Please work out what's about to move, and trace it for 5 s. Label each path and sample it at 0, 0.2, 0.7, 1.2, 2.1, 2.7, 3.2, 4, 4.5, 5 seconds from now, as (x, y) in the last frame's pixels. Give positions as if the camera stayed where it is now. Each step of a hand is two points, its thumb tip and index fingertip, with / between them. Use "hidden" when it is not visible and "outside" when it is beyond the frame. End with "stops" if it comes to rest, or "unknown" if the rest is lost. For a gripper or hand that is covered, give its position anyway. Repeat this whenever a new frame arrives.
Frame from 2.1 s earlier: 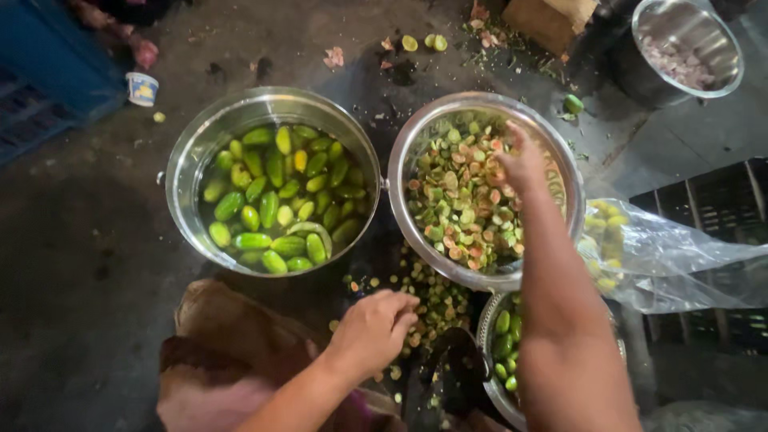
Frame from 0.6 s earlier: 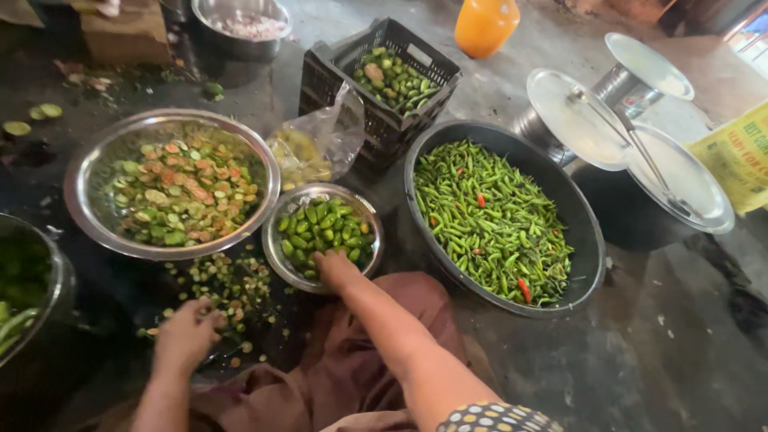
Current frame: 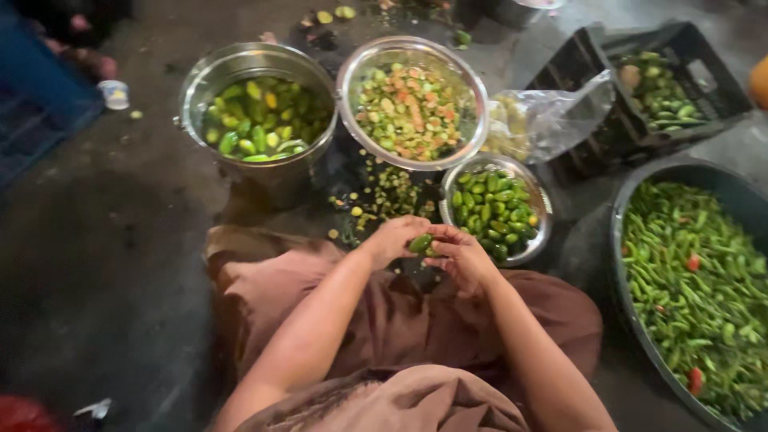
small green ivy gourd: (420, 244) (425, 238) (418, 224) (418, 240) (412, 214) (405, 214) (409, 215) (383, 226) (397, 217) (412, 218)
left hand: (427, 222)/(432, 222) (424, 225)/(427, 225) (420, 232)/(418, 220) (398, 216)/(402, 200) (411, 221)/(413, 203) (401, 217)/(397, 203) (402, 221)/(401, 207) (374, 227)/(368, 217) (389, 218)/(386, 208) (405, 221)/(405, 209)
right hand: (437, 242)/(430, 229) (432, 243)/(424, 228) (425, 234)/(426, 221) (425, 246)/(426, 234) (419, 224)/(420, 217) (412, 220)/(417, 216) (415, 226)/(414, 216) (395, 228)/(397, 216) (406, 222)/(407, 210) (416, 227)/(417, 216)

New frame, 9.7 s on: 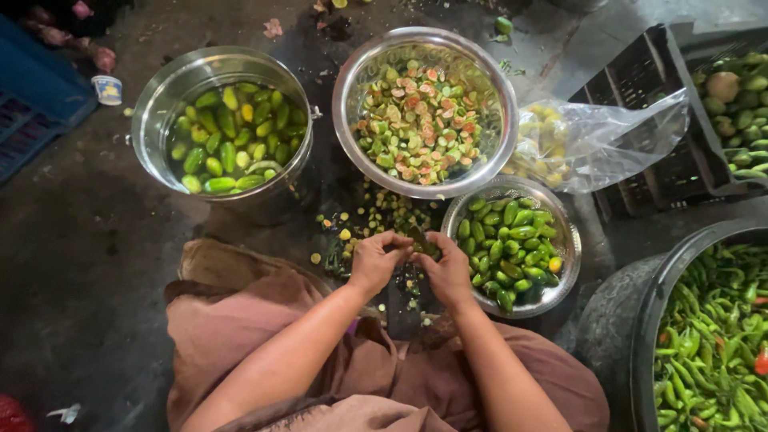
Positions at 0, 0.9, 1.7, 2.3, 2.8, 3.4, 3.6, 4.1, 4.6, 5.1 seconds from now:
small green ivy gourd: (416, 246) (410, 248) (396, 252) (406, 245) (406, 239) (399, 244) (396, 235) (397, 245) (401, 242) (403, 238)
left hand: (408, 249)/(411, 242) (407, 246)/(407, 242) (396, 267)/(398, 242) (401, 256)/(406, 234) (397, 242)/(399, 222) (390, 253)/(397, 237) (386, 242)/(391, 227) (383, 251)/(388, 235) (389, 247)/(396, 233) (395, 242)/(400, 229)
right hand: (416, 255)/(422, 239) (415, 251)/(421, 237) (432, 252)/(434, 247) (415, 252)/(417, 246) (412, 246)/(419, 239) (410, 255)/(411, 243) (403, 249)/(406, 238) (401, 256)/(406, 239) (407, 251)/(413, 235) (406, 248)/(415, 233)

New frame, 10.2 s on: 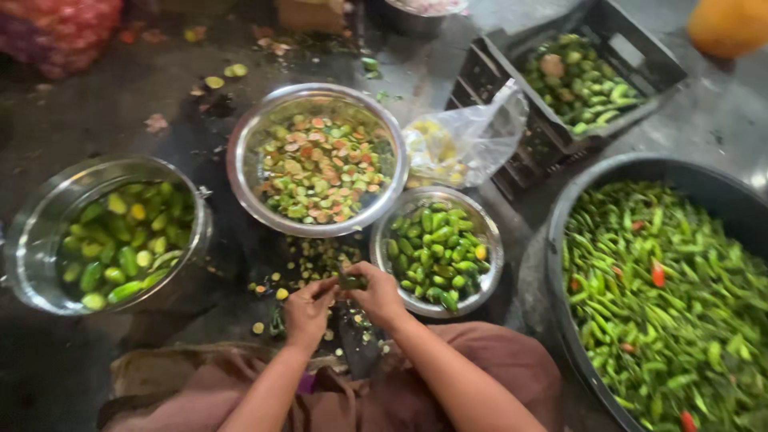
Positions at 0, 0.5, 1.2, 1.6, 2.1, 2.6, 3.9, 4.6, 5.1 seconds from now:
small green ivy gourd: (349, 282) (350, 276) (353, 281) (367, 276) hidden hidden hidden hidden hidden
plump green ivy gourd: hidden hidden hidden hidden hidden hidden (386, 295) (344, 285) (339, 280)
left hand: (334, 289)/(335, 280) (340, 281)/(339, 274) (342, 285)/(340, 280) (331, 281)/(331, 277) (332, 272)/(319, 258) (344, 279)/(324, 263) (344, 288)/(343, 288) (343, 295)/(336, 275) (340, 288)/(331, 271)
right hand: (344, 294)/(349, 276) (345, 288)/(349, 270) (349, 291)/(351, 273) (355, 285)/(359, 267) (383, 174)/(388, 158) (403, 273)/(400, 239) (376, 307)/(373, 291) (360, 289)/(358, 280) (354, 284)/(359, 278)

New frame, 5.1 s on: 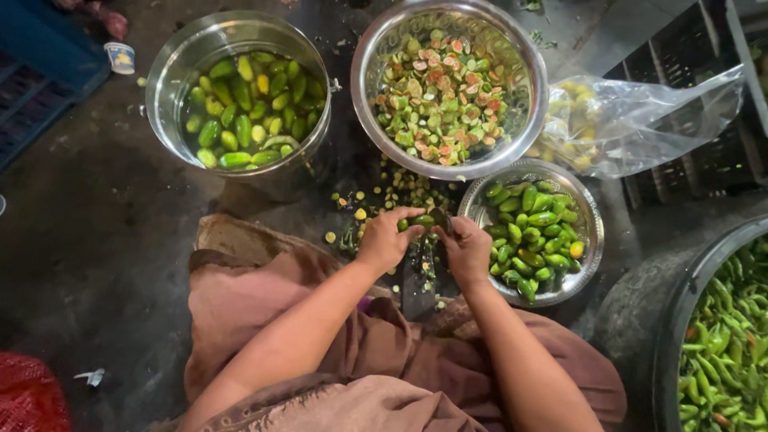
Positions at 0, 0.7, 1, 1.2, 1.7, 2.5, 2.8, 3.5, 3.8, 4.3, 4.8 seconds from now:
right hand: (435, 230)/(442, 227) (434, 234)/(435, 225) (431, 225)/(437, 215) (432, 230)/(434, 220) (430, 226)/(437, 215) (428, 225)/(439, 212) (431, 239)/(433, 224) (429, 239)/(433, 223) (432, 237)/(435, 223) (428, 241)/(433, 225) (425, 229)/(438, 212)

